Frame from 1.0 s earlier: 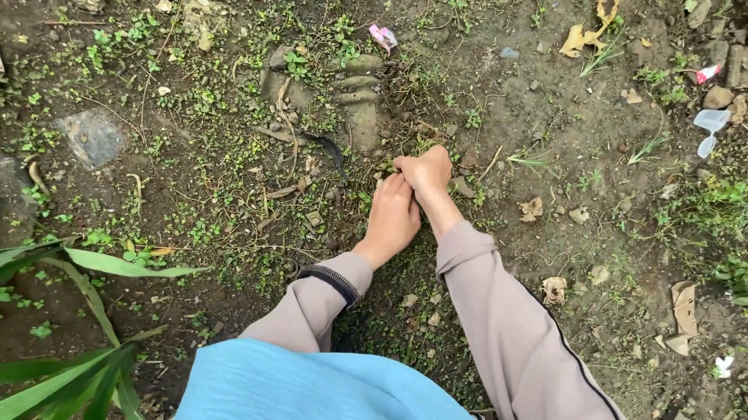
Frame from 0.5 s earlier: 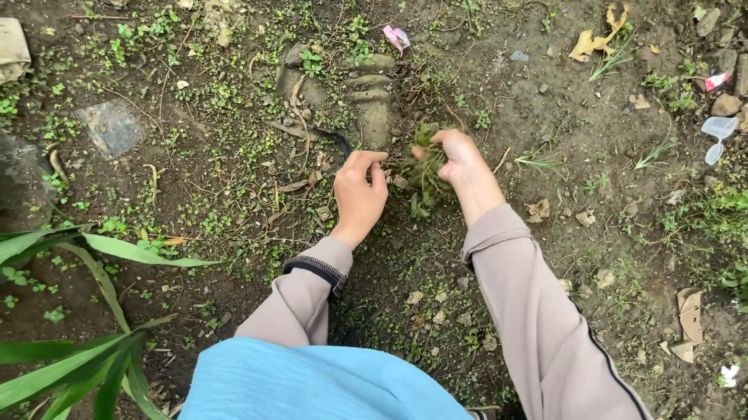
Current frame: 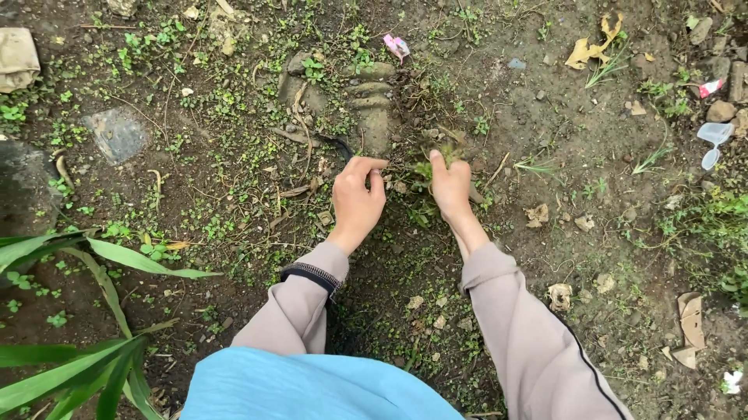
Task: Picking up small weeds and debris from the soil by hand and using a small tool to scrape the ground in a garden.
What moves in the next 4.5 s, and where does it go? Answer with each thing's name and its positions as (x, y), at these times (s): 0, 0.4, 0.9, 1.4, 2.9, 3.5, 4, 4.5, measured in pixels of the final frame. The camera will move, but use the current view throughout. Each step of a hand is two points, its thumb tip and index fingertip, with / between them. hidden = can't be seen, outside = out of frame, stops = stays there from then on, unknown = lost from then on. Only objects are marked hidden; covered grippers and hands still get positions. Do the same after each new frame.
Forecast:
clump of green weeds: (442, 157) (513, 150) (419, 76) (494, 203) hidden (650, 404) stops
left hand: (371, 171)/(386, 167) (398, 175)/(403, 159) (384, 173)/(384, 167) (381, 75)/(344, 16) (376, 140)/(369, 142) (425, 196)/(425, 188) (445, 222)/(444, 222) (447, 231)/(452, 211)
right hand: (434, 152)/(435, 174) (492, 151)/(509, 156) (417, 101)/(424, 93) (498, 215)/(491, 224) (489, 98)/(484, 101) (451, 183)/(447, 178) (447, 219)/(440, 219) (531, 182)/(530, 154)

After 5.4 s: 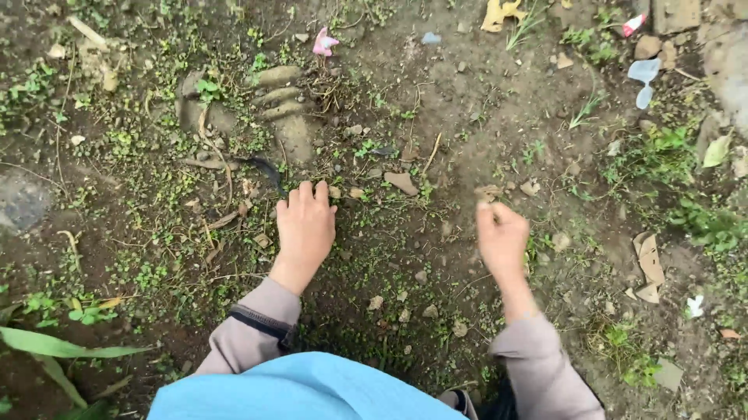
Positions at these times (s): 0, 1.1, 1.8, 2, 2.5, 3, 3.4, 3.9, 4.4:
thin grass tuft: hidden (303, 208) (365, 216) (527, 258) (567, 235) stops
left hand: (333, 212)/(318, 189) (311, 233)/(300, 244) (332, 266)/(306, 261) (317, 219)/(290, 207) (307, 240)/(302, 243) (303, 257)/(285, 233) (272, 249)/(271, 248) (195, 287)/(191, 296) (201, 329)/(203, 328)
right hand: (476, 203)/(478, 233) (516, 224)/(537, 222) (387, 210)/(391, 228) (544, 238)/(544, 236) (358, 219)/(359, 188) (367, 227)/(360, 195) (329, 211)/(324, 216) (314, 250)/(305, 238) (232, 329)/(231, 321)

